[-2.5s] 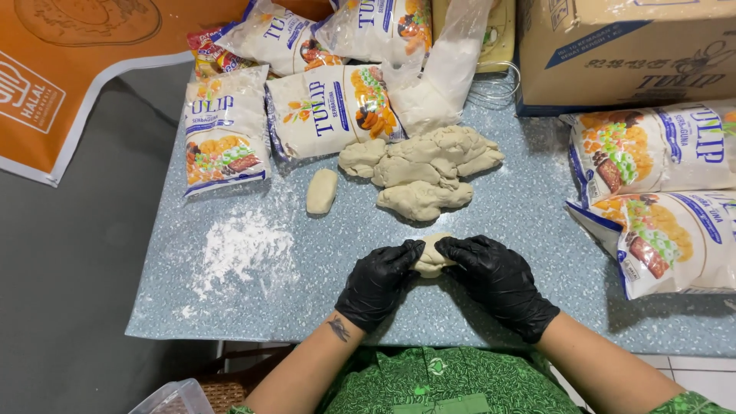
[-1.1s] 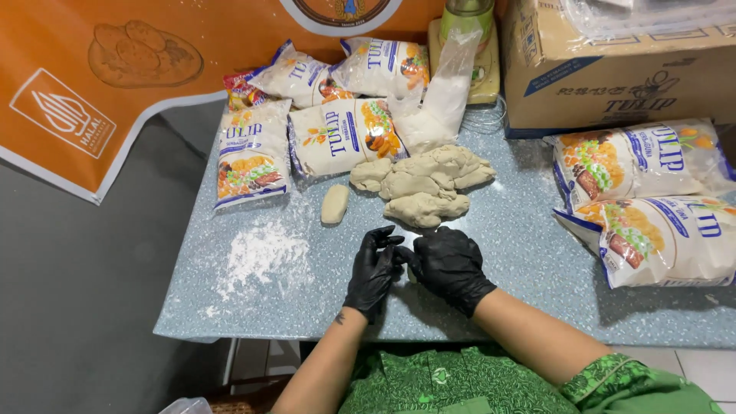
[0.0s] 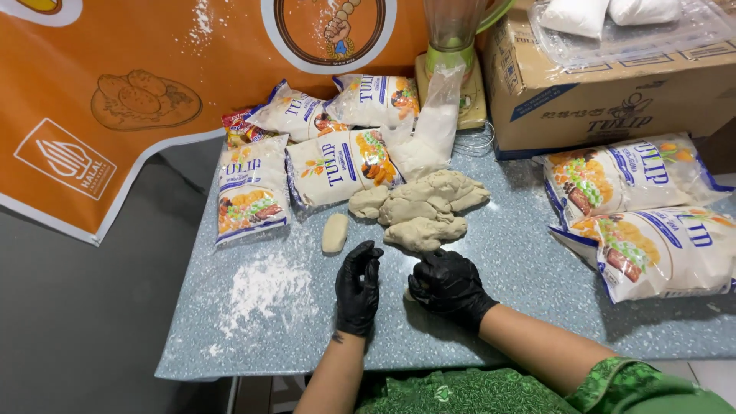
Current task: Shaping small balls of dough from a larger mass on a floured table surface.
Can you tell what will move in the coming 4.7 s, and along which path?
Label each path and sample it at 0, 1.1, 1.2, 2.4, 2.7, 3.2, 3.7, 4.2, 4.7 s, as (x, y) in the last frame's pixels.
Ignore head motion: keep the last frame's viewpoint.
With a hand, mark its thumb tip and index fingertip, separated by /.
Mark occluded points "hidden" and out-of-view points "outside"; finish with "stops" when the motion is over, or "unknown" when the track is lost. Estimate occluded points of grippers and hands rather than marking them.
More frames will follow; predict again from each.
large smooth dough ball: (411, 294) (428, 290) (437, 287) (424, 301) (420, 305) (438, 288) (441, 289) (429, 304) (421, 299)
left hand: (371, 261)/(369, 244) (411, 264)/(409, 254) (418, 258)/(417, 260) (399, 250)/(408, 235) (408, 254)/(407, 234) (394, 264)/(406, 247) (438, 299)/(437, 270) (386, 299)/(385, 274) (314, 305)/(315, 287)
right hand: (406, 278)/(419, 272) (423, 248)/(424, 256) (438, 249)/(438, 257) (412, 259)/(422, 261) (410, 276)/(420, 274) (484, 254)/(456, 247) (451, 295)/(441, 272) (424, 269)/(410, 233) (379, 317)/(370, 268)

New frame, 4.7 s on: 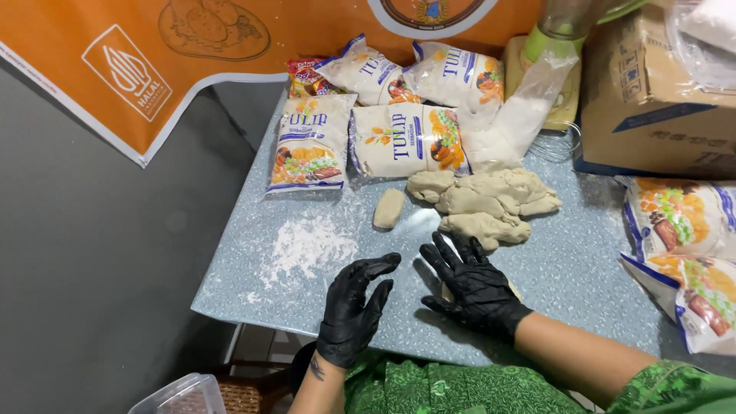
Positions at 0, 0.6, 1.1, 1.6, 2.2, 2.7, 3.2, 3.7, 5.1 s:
large smooth dough ball: (474, 294) (457, 299) (443, 286) (440, 283) (463, 278) (469, 287) (459, 299) (332, 201) outside
small oval dough piece: (389, 208) (389, 208) (389, 208) (389, 208) (389, 208) (400, 211) (399, 231) (143, 160) outside
left hand: (382, 279)/(388, 262) (389, 220)/(389, 184) (371, 237)/(378, 200) (313, 239)/(324, 203) (354, 222)/(366, 202) (407, 222)/(398, 185) (389, 230)/(400, 214) (164, 172)/(158, 145) outside
right hand: (425, 303)/(425, 251) (447, 317)/(434, 272) (440, 302)/(420, 264) (433, 295)/(417, 259) (425, 292)/(486, 262) (443, 309)/(491, 272) (456, 314)/(465, 302) (328, 213)/(346, 187) outside

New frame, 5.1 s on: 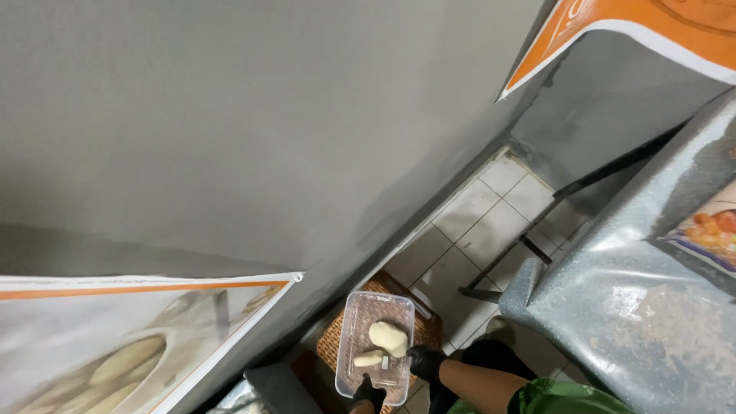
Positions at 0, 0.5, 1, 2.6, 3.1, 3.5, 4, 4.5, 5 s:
left hand: (393, 392)/(369, 375) (475, 316)/(483, 305) (638, 379)/(640, 364) outside outside outside outside outside outside
right hand: (417, 362)/(405, 349) (632, 406)/(624, 379) outside outside outside outside outside outside outside

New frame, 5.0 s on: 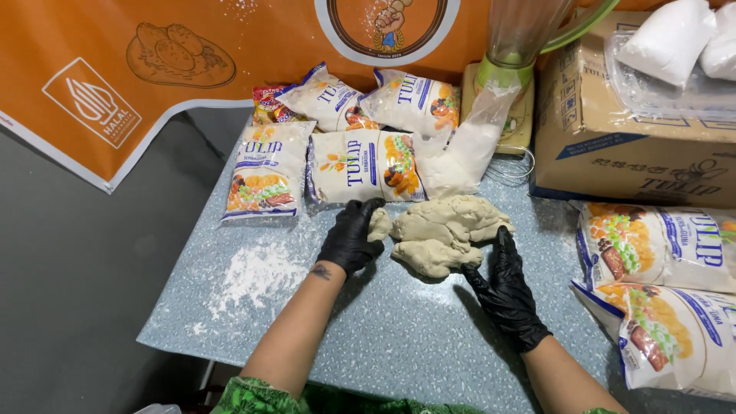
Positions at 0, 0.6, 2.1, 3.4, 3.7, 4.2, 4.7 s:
rough dough lump: (378, 225) (414, 295) hidden (423, 330) (432, 325) (446, 316) (461, 308)
left hand: (385, 246)/(384, 206) (412, 285)/(409, 263) (323, 259)/(347, 246) (421, 321)/(423, 291) (445, 325)/(441, 318) (455, 287)/(448, 282) (463, 289)/(453, 281)
right hand: (462, 267)/(500, 228) (417, 278)/(416, 254) (363, 291)/(387, 302) (429, 323)/(425, 302) (442, 303)/(443, 281) (465, 273)/(458, 262) (484, 262)/(479, 250)

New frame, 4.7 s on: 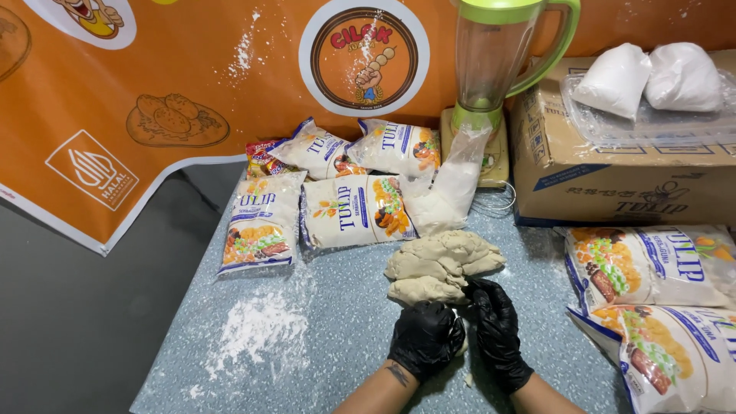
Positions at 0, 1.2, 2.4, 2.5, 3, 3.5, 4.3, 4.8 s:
rough dough lump: (461, 343) (437, 363) (438, 369) (438, 363) (444, 316) (427, 335) hidden hidden
left hand: (460, 323)/(451, 316) (435, 330)/(435, 330) (436, 335)/(435, 333) (434, 333)/(435, 330) (409, 301)/(421, 298) (417, 295)/(419, 328) (373, 325)/(387, 307) (341, 311)/(359, 293)
right hand: (479, 293)/(473, 283) (431, 311)/(429, 314) (428, 322)/(436, 338) (426, 319)/(430, 327) (473, 294)/(446, 298) (455, 313)/(437, 312) (399, 351)/(400, 341) (389, 355)/(404, 349)

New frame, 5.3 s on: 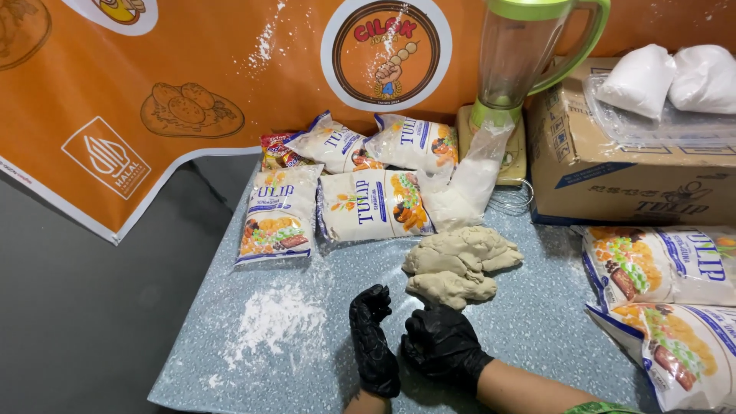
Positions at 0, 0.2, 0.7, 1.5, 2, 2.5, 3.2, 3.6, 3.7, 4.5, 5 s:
rough dough lump: hidden hidden hidden hidden hidden hidden (441, 365) (439, 348) (443, 348) (469, 347) (470, 340)
left hand: (362, 310)/(380, 291) (365, 311)/(380, 291) (419, 310)/(435, 299) (452, 298)/(437, 312) (443, 309)/(430, 314) (444, 300)/(436, 296) (447, 320)/(436, 321) (432, 304)/(429, 315) (424, 306)/(425, 319) (454, 371)/(446, 326) (452, 355)/(445, 327)
right hand: (403, 339)/(418, 337) (401, 327)/(416, 328) (434, 312)/(432, 297) (465, 293)/(460, 280) (440, 306)/(433, 286) (437, 297)/(434, 273) (434, 307)/(435, 315) (437, 305)/(440, 307) (449, 311)/(451, 310) (507, 368)/(500, 360) (466, 280)/(467, 272)

